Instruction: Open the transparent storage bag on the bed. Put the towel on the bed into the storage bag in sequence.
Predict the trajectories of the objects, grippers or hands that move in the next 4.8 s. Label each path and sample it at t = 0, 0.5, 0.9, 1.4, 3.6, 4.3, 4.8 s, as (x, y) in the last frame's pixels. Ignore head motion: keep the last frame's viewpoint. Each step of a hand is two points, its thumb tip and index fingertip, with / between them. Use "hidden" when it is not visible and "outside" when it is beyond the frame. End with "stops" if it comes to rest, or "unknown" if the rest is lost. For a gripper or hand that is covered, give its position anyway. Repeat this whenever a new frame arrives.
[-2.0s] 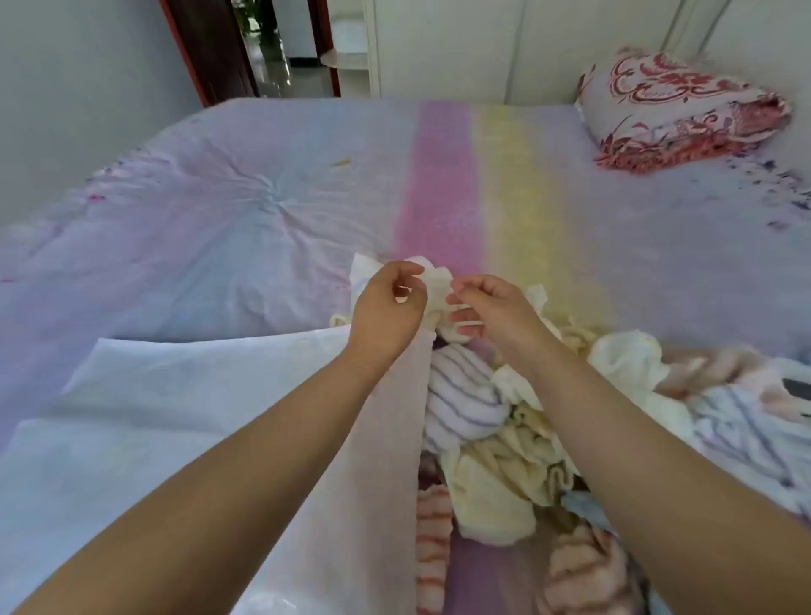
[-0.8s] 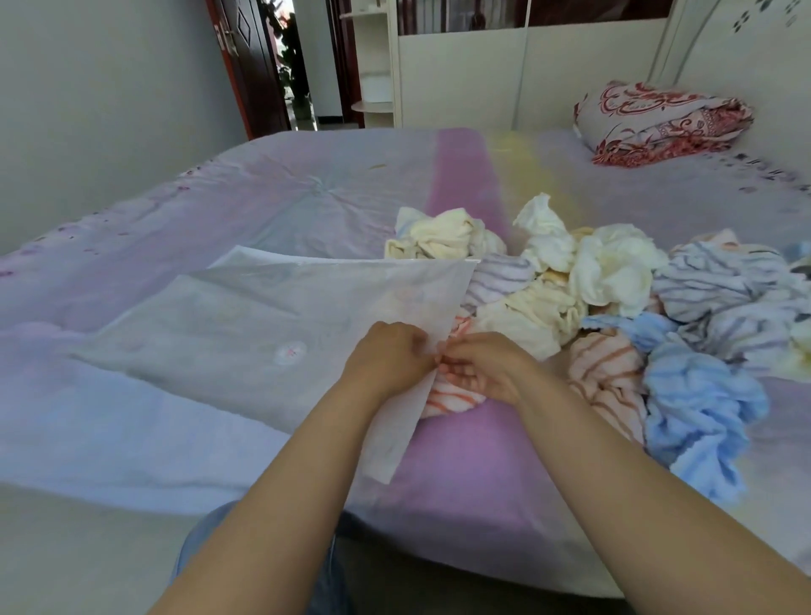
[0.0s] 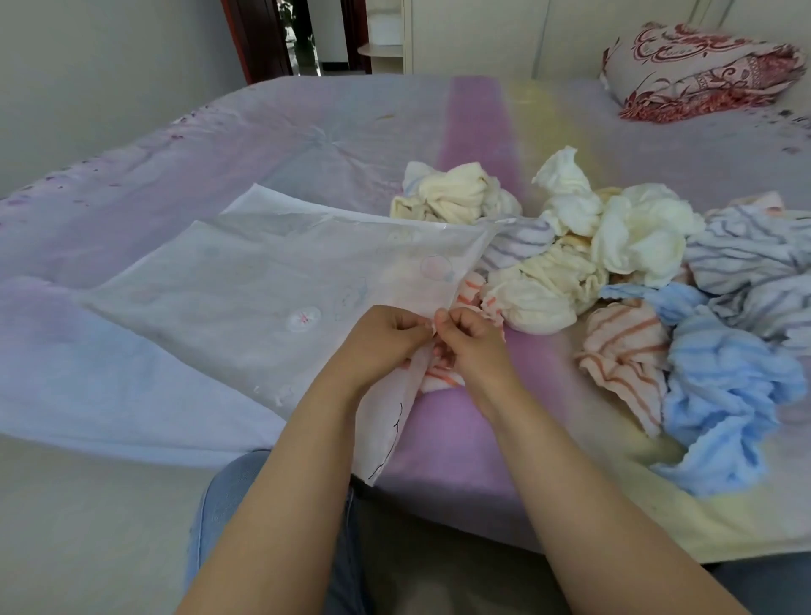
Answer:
transparent storage bag: (302, 304) (312, 294) (326, 287) (309, 283) (264, 283) (251, 257) (246, 281)
orange-striped towel: (454, 340) (454, 340) (454, 340) (454, 340) (394, 323) (346, 269) (352, 313)
left hand: (430, 323)/(436, 345) (411, 321)/(416, 331) (414, 337)/(412, 322) (386, 244)/(389, 229) (337, 244)/(341, 207) (318, 250)/(321, 207) (319, 258)/(335, 219)
right hand: (436, 314)/(436, 335) (439, 333)/(437, 338) (465, 326)/(448, 307) (426, 329)/(436, 340) (434, 294)/(423, 288) (321, 302)/(311, 287) (360, 343)/(382, 297)

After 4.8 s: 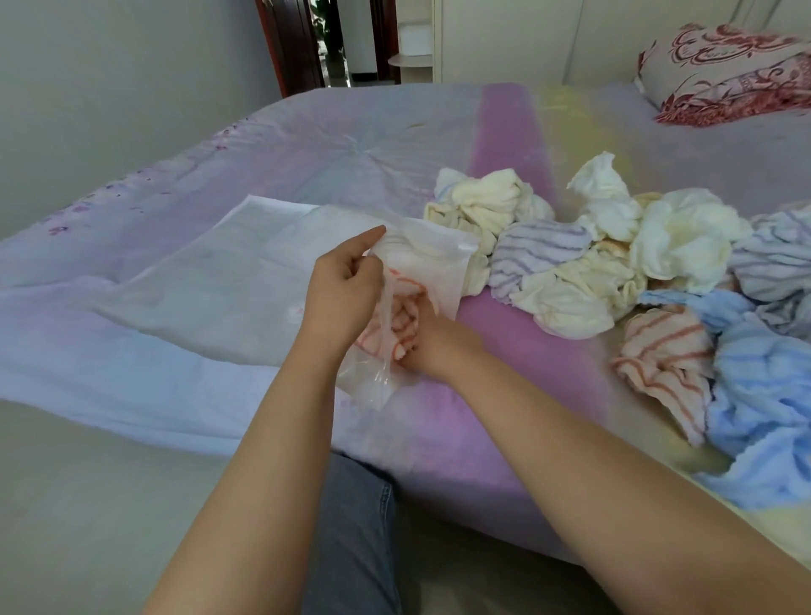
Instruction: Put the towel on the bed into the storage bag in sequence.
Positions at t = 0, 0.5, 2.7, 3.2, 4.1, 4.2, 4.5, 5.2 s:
transparent storage bag: (298, 281) (260, 287) (310, 308) (311, 310) (306, 307) (305, 302) (292, 295) (322, 305)
orange-striped towel: (390, 314) (331, 308) (279, 282) stops
light blue towel: (760, 399) (760, 399) (550, 372) (526, 401) (408, 329) (392, 316) (345, 280) (345, 280)
orange-striped towel: (668, 365) (668, 365) (668, 365) (668, 365) (668, 365) (668, 365) (668, 365) (628, 318)
left hand: (366, 260)/(381, 224) (310, 234)/(328, 204) (424, 269)/(434, 240) (419, 271)/(426, 244) (396, 282)/(406, 257) (391, 278)/(405, 253) (379, 268)/(387, 249) (431, 291)/(446, 269)
right hand: (396, 343)/(417, 299) (345, 320)/(339, 318) (541, 358)/(557, 346) (535, 398)/(524, 378) (395, 333)/(409, 311) unknown

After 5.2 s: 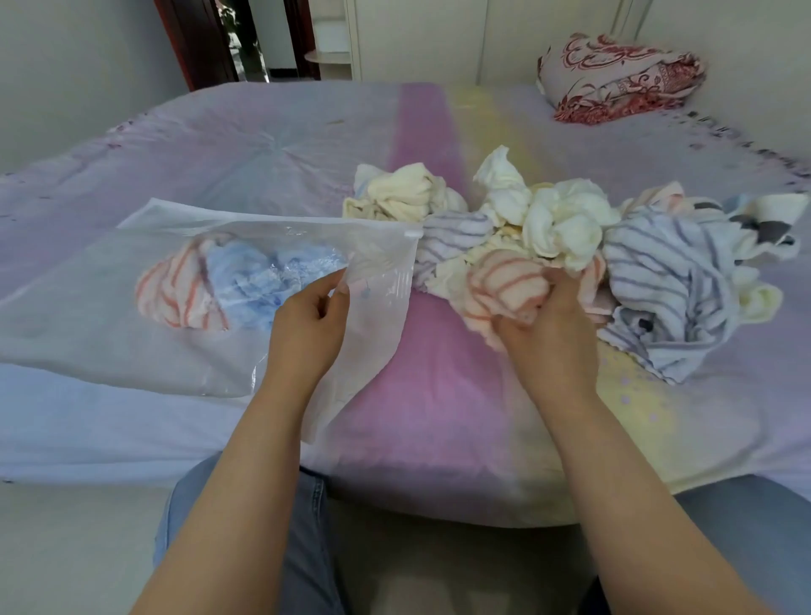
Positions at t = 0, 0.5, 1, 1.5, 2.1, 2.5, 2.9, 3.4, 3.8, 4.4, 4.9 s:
transparent storage bag: (222, 304) (215, 305) (208, 304) (191, 309) (203, 291) (209, 296) (207, 298) (210, 300) (209, 298) (210, 305) (207, 292)
orange-striped towel: (513, 292) (435, 374) (427, 336) (342, 337) (252, 281) (208, 263) stops
pale cream towel: (454, 279) (454, 279) (454, 279) (454, 279) (454, 279) (457, 290) (416, 318) (410, 355) (374, 346) (319, 363) (171, 317)
left hand: (337, 282)/(352, 260) (327, 271)/(335, 250) (318, 271)/(313, 245) (287, 269)/(294, 249) (291, 260)/(298, 237) (309, 262)/(312, 239) (313, 266)/(317, 243) (312, 268)/(318, 245) (303, 264)/(307, 241) (293, 272)/(303, 253) (284, 248)/(294, 230)
right hand: (495, 315)/(540, 273) (421, 373)/(439, 325) (422, 343)/(436, 307) (338, 343)/(363, 289) (288, 300)/(283, 290) (451, 328)/(457, 294) (419, 325)/(408, 328) (400, 400)/(410, 337) (382, 331)/(396, 306) (329, 378)/(340, 370) (335, 309)/(322, 303)

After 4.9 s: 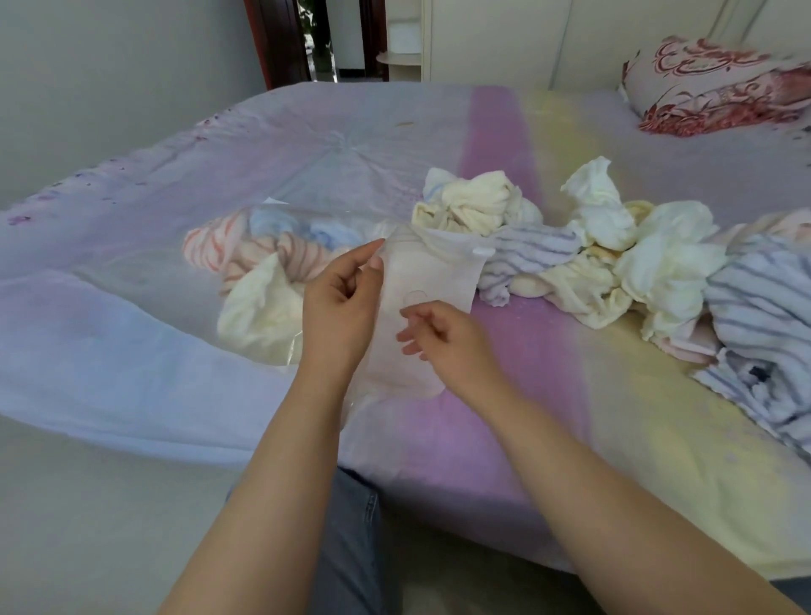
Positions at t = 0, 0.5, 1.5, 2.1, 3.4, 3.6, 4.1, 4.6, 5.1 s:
transparent storage bag: (298, 294) (306, 303) (298, 307) (298, 309) (287, 305) (282, 307) (279, 311) (275, 305) (281, 295)
beige towel: (583, 287) (574, 282) (514, 367) (560, 303) (369, 364) (364, 358) (335, 321) (335, 293) (304, 250)
left hand: (375, 256)/(388, 238) (398, 273)/(404, 253) (329, 364)/(342, 302) (338, 316)/(336, 304) (317, 321)/(329, 306) (313, 321)/(325, 304) (301, 328)/(314, 310) (300, 317)/(315, 302) (309, 305)/(320, 288)
right hand: (413, 320)/(400, 313) (574, 303)/(574, 303) (483, 403)/(526, 319) (592, 311)/(572, 302) (351, 368)/(379, 298) (372, 420)/(365, 339) (374, 318)/(364, 305) (305, 346)/(323, 313) (414, 327)/(394, 315)

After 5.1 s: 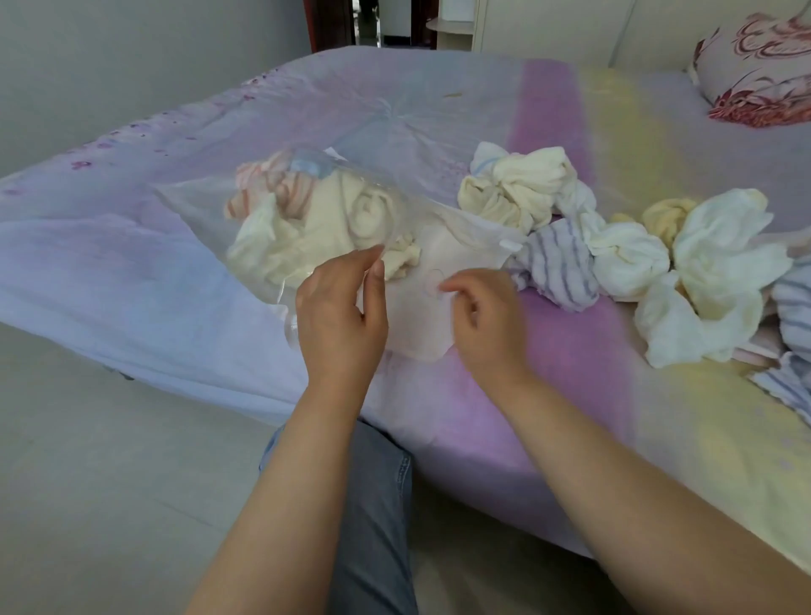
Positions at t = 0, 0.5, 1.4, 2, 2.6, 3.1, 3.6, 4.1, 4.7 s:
transparent storage bag: (342, 251) (352, 249) (347, 250) (346, 252) (346, 238) (360, 248) (362, 241) (357, 240) (352, 248)
purple-striped small towel: (558, 262) (558, 280) (506, 320) (412, 291) (361, 251) (303, 230) stops
off-white towel: (713, 274) (713, 274) (713, 274) (713, 274) (713, 274) (713, 274) (666, 302) (586, 351) (495, 297)
left hand: (369, 263)/(378, 248) (390, 282)/(394, 268) (384, 265)/(392, 252) (369, 266)/(377, 247) (369, 267)/(373, 246) (397, 292)/(406, 250) (389, 297)/(408, 256) (387, 298)/(407, 260) (363, 257)/(372, 228)
right hand: (466, 297)/(446, 283) (522, 320)/(538, 340) (517, 354)/(518, 338) (395, 326)/(436, 276) (362, 266)/(351, 272) (601, 331)/(611, 295) (545, 334)/(535, 312) (551, 342)/(599, 314) (478, 287)/(500, 263)

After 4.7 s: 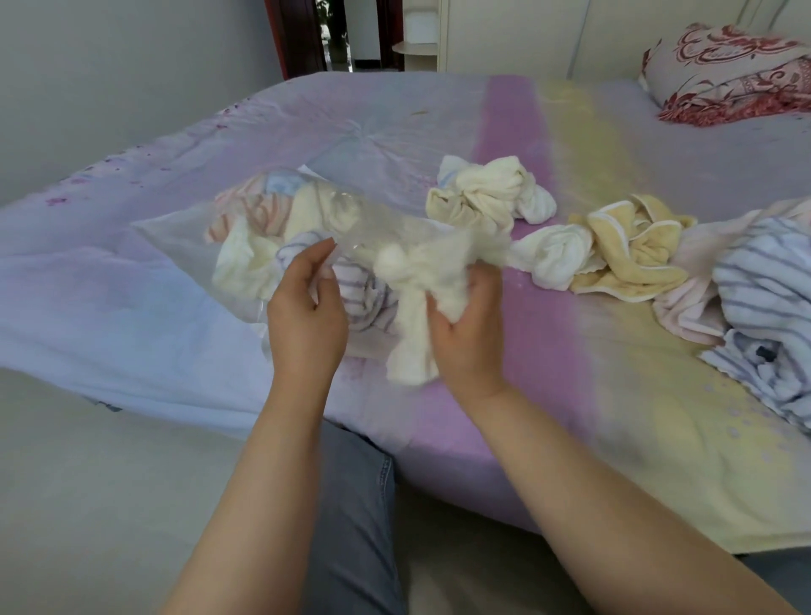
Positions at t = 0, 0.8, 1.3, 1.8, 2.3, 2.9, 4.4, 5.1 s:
transparent storage bag: (314, 260) (303, 250) (310, 259) (311, 259) (315, 260) (314, 258) (325, 248) (321, 256)
off-white towel: (428, 292) (351, 265) (360, 284) stops
small white towel: (553, 254) (553, 254) (553, 254) (524, 256) (474, 347) (373, 327) (390, 252) (390, 252)
small cream towel: (461, 255) (461, 255) (461, 255) (461, 255) (461, 255) (461, 255) (468, 265) (411, 317)
left hand: (324, 268)/(332, 241) (331, 262)/(345, 238) (341, 260)/(350, 236) (333, 258)/(342, 240) (333, 264)/(343, 247) (332, 252)/(336, 238) (329, 239)/(340, 228) (344, 247)/(347, 228)
right hand: (435, 288)/(451, 264) (329, 292)/(319, 290) (481, 309)/(458, 292) (504, 287)/(531, 262) (470, 381)/(463, 307) (382, 339)/(386, 310) (454, 290)/(457, 294) (426, 355)/(440, 344)

